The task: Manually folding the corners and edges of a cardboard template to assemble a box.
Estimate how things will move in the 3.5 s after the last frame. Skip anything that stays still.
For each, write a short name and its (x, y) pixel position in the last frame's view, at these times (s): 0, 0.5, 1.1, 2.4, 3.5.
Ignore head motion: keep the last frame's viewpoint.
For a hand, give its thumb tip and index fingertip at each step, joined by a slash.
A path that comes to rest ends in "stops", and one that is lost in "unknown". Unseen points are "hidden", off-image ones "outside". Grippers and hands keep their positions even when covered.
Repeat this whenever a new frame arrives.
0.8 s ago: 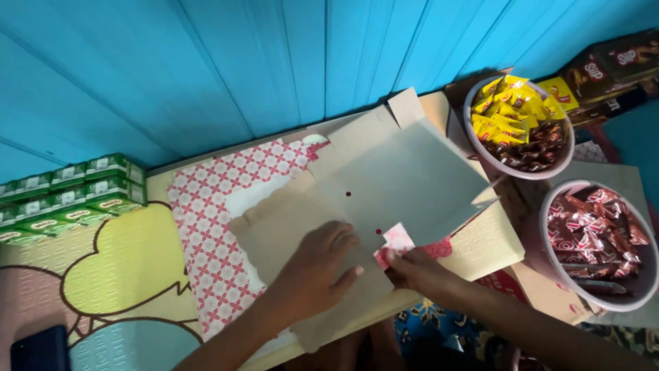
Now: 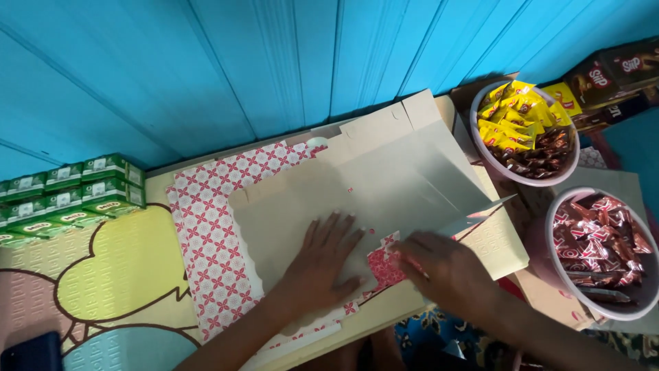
right hand: (397, 261)/(390, 251) (390, 262)/(389, 259) (398, 260)/(382, 258) (383, 263)/(382, 255) (396, 256)/(398, 238)

